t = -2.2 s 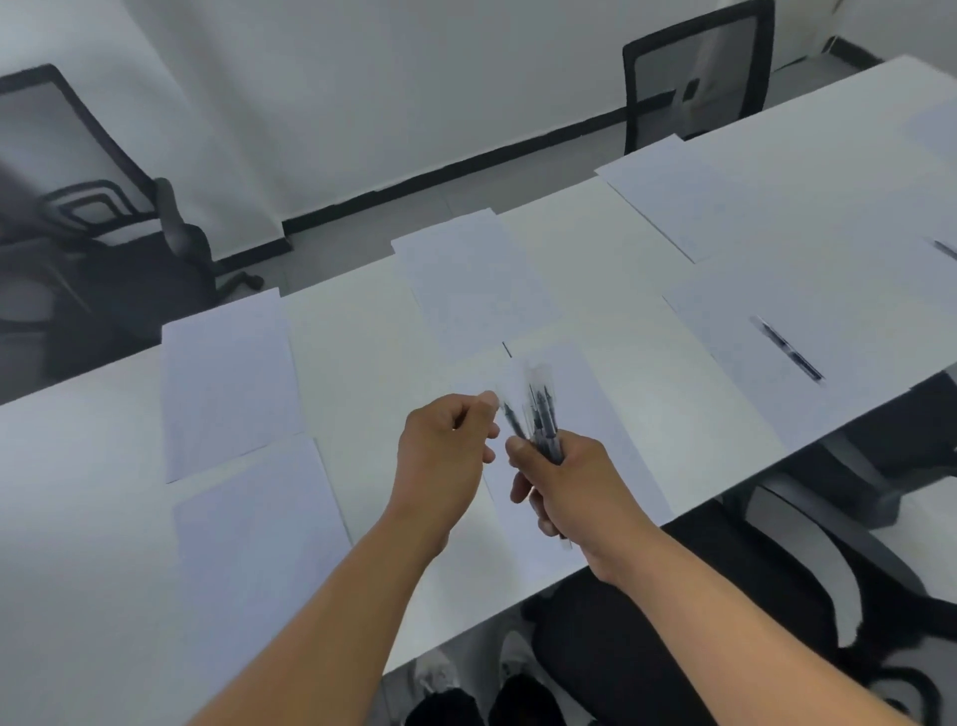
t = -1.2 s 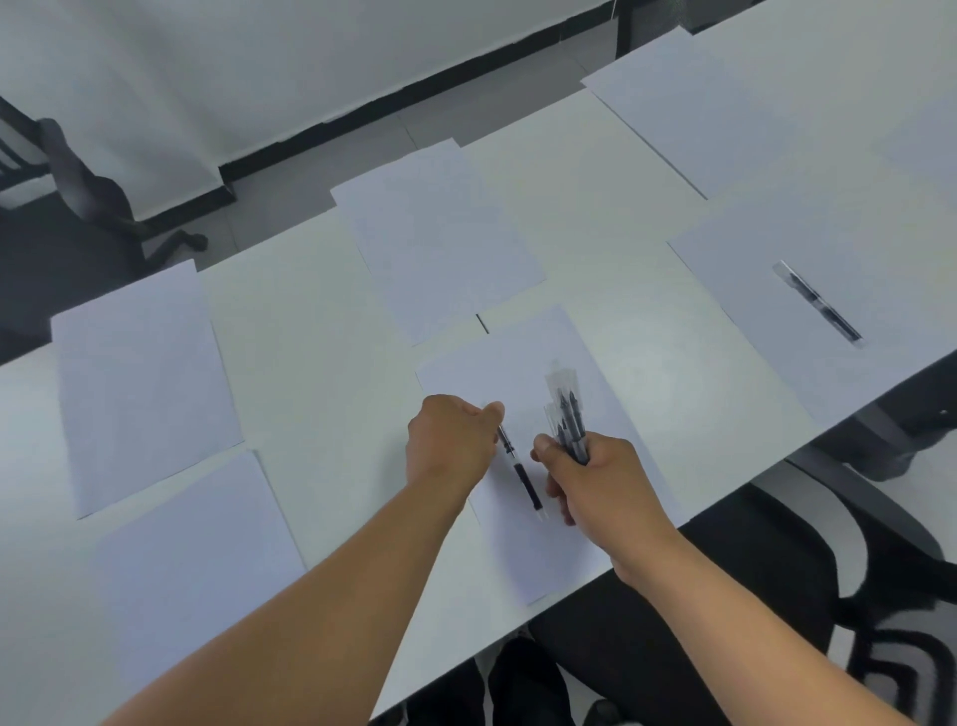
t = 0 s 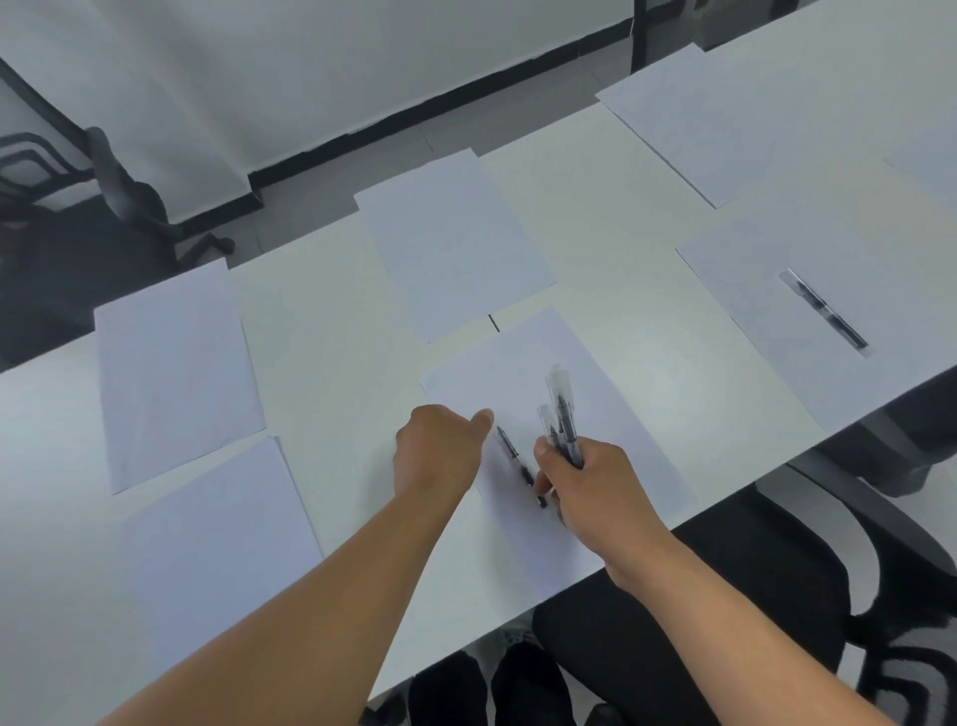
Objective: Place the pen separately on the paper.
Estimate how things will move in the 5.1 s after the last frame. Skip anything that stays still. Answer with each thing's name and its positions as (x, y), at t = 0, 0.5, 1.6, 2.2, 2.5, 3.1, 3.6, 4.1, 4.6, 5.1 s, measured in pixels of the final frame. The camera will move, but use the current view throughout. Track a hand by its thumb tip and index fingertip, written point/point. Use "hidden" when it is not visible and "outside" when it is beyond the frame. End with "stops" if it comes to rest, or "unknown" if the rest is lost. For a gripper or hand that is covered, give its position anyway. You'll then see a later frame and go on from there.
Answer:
bunch of black pens: (564, 425) (470, 435) (170, 550) (191, 552) (237, 543) (280, 549) (288, 549) (281, 551) (276, 444) (609, 357)
black pen in clear wrapper: hidden hidden (85, 597) (103, 638) (153, 631) (203, 606) (218, 602) (201, 610) (93, 692) hidden
left hand: (480, 411)/(467, 447) (397, 435)/(397, 469) (93, 548)/(117, 587) (76, 554)/(101, 583) (133, 555)/(142, 586) (200, 535)/(201, 553) (217, 529)/(212, 543) (198, 545)/(188, 568) (110, 469)/(133, 477) (187, 286)/(250, 367)
right hand: (542, 438)/(538, 483) (442, 454)/(436, 472) (146, 586)/(147, 618) (168, 576)/(165, 608) (215, 563)/(209, 595) (260, 574)/(255, 602) (274, 572)/(265, 602) (266, 577)/(257, 603) (257, 487)/(247, 525) (484, 420)/(621, 590)

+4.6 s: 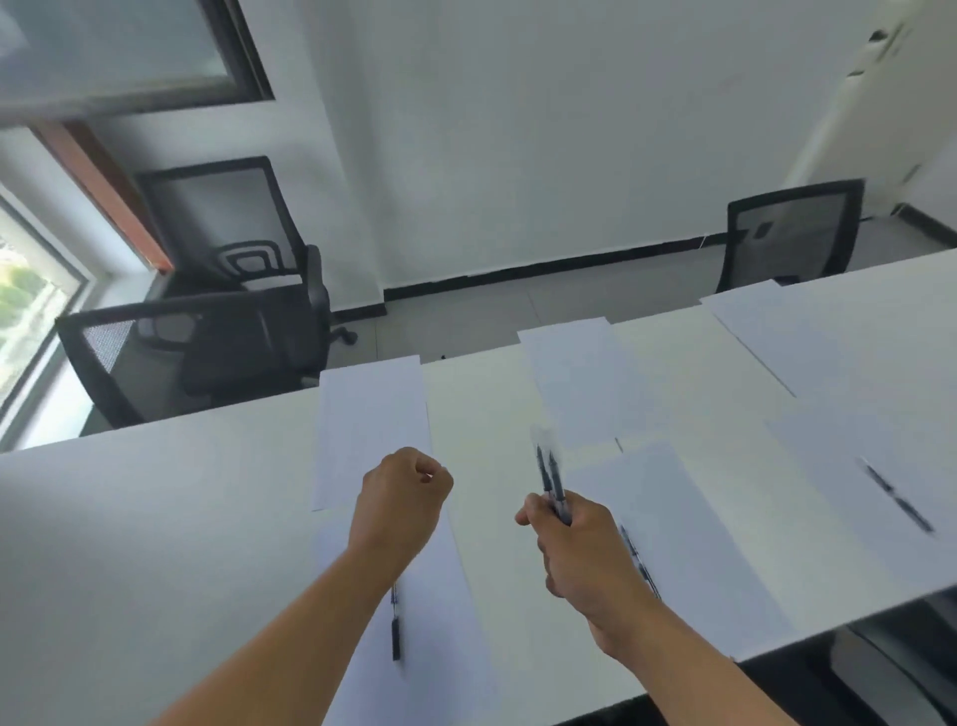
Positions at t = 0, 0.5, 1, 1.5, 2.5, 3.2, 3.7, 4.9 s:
bunch of black pens: (552, 481) (849, 444) hidden hidden hidden hidden hidden outside
left hand: (431, 474)/(440, 483) (680, 394)/(693, 425) outside unknown
right hand: (535, 505)/(522, 528) (800, 458)/(848, 530) unknown

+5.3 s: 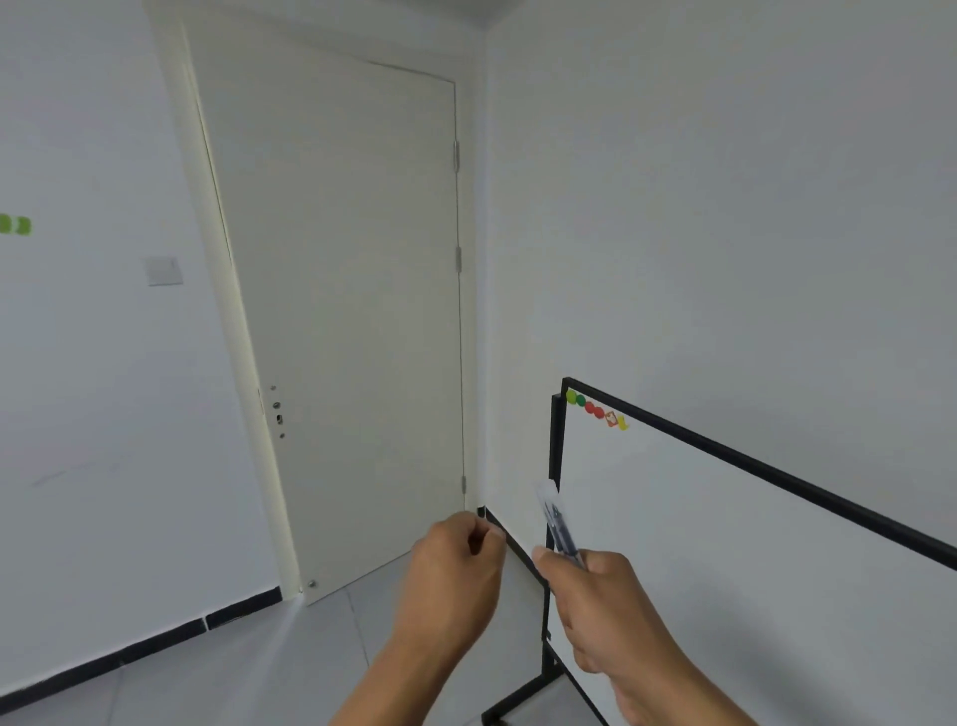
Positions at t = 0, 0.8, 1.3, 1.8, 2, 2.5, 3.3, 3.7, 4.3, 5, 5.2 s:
bunch of black pens: (561, 530) (368, 395) (249, 366) (95, 380) outside outside outside outside hidden hidden hidden
left hand: (488, 533)/(504, 555) (324, 418)/(335, 425) (212, 385)/(221, 392) (42, 408)/(55, 415) outside outside outside outside unknown
right hand: (538, 556)/(580, 590) (357, 403)/(365, 433) (237, 373)/(252, 392) (89, 398)/(111, 398) outside/(14, 422) outside outside outside unknown

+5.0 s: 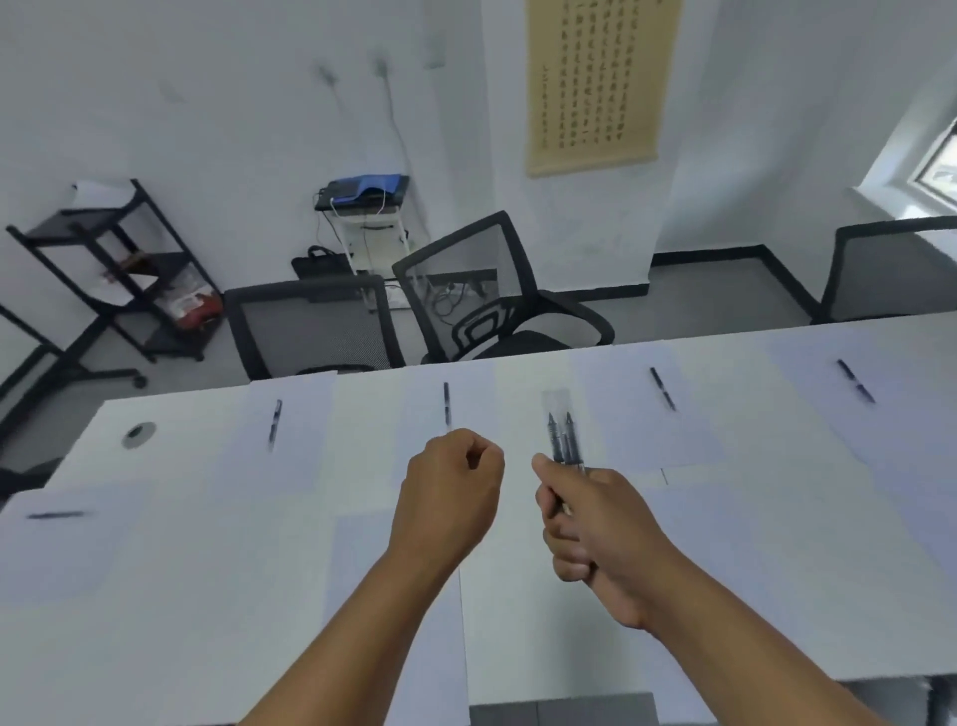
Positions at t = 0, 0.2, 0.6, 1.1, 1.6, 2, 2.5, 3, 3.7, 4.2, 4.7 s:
bunch of black pens: (564, 440) (513, 465) (463, 512) (446, 547) (459, 572) (473, 572) (465, 578) (469, 573) (501, 550) (627, 537) (781, 554)
black pen in clear wrapper: hidden hidden hidden (424, 545) (410, 591) (396, 596) (395, 598) (411, 592) stops
left hand: (485, 447)/(498, 469) (445, 475)/(458, 492) (426, 523)/(436, 538) (413, 540)/(429, 549) (399, 547)/(401, 571) (387, 562)/(391, 576) (394, 559)/(388, 566) (387, 568)/(381, 571) (430, 526)/(430, 536) (555, 488)/(554, 504) (715, 520)/(728, 541)
right hand: (536, 467)/(556, 512) (490, 481)/(491, 536) (445, 519)/(437, 583) (422, 554)/(411, 613) (435, 568)/(424, 620) (450, 576)/(453, 623) (444, 585)/(450, 635) (448, 580)/(455, 632) (476, 554)/(485, 609) (607, 536)/(598, 597) (768, 553)/(768, 621)

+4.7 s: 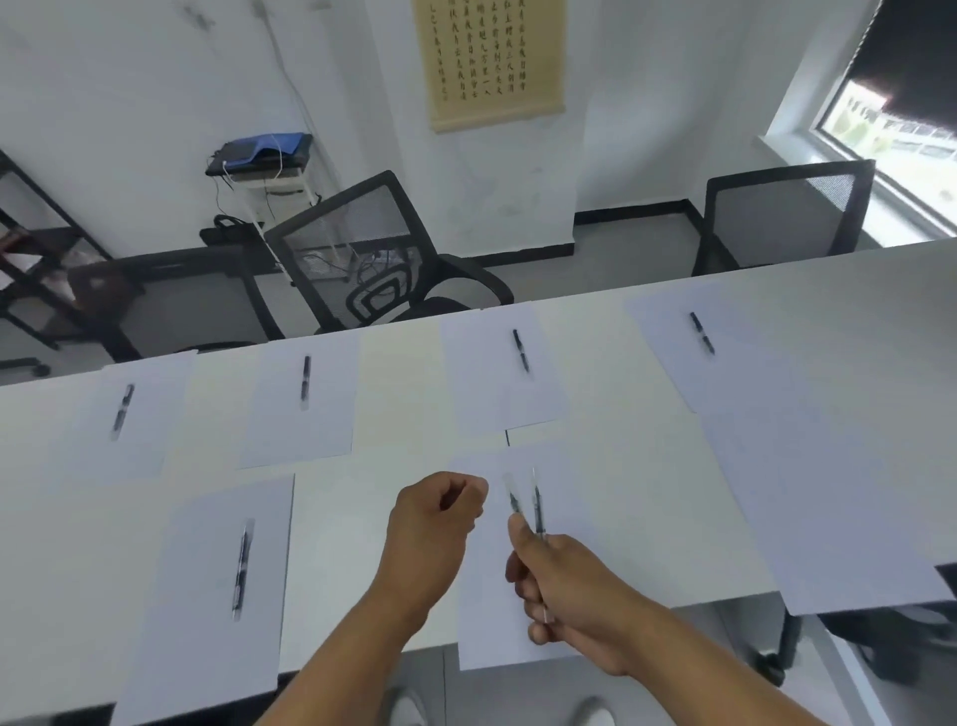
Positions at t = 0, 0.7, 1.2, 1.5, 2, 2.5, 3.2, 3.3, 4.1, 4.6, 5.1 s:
black pen in clear wrapper: (516, 506) (525, 512) (517, 529) (514, 540) (513, 543) (499, 541) (497, 529) stops
black pen in clear wrapper: hidden hidden (562, 527) (569, 528) (565, 529) (570, 514) (649, 463) (685, 455) (856, 461) (834, 468) (792, 495)
left hand: (473, 482)/(484, 502) (517, 481)/(519, 510) (504, 472)/(503, 499) (506, 482)/(495, 512) (509, 485)/(500, 512) (494, 479)/(487, 492) (577, 424)/(572, 439) (612, 410)/(609, 429) (842, 421)/(845, 448) (810, 435)/(816, 457) (768, 454)/(774, 472)
right hand: (513, 512)/(513, 576) (519, 505)/(514, 571) (542, 521)/(539, 579) (550, 526)/(550, 585) (547, 529)/(548, 585) (553, 513)/(553, 574) (630, 460)/(631, 518) (668, 454)/(671, 512) (834, 464)/(850, 516) (839, 465)/(858, 505) (859, 484)/(856, 530)

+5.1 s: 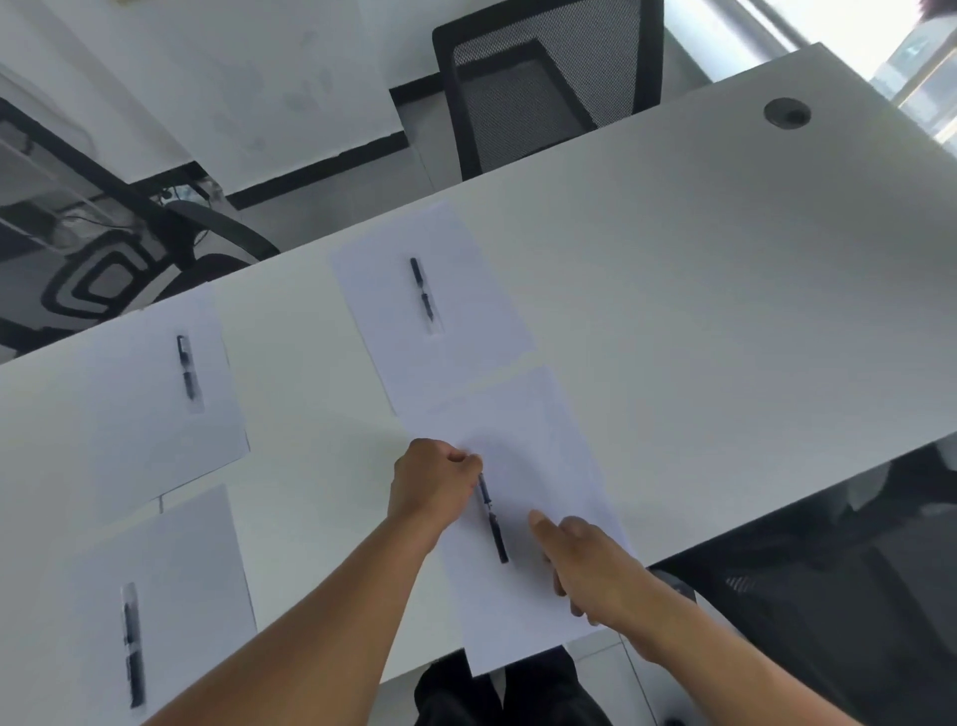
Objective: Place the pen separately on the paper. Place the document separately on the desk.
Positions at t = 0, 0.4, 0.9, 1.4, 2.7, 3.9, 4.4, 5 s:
right hand: (541, 510)/(550, 557) (537, 512)/(549, 563) (528, 515)/(540, 569) (508, 516)/(521, 568) unknown

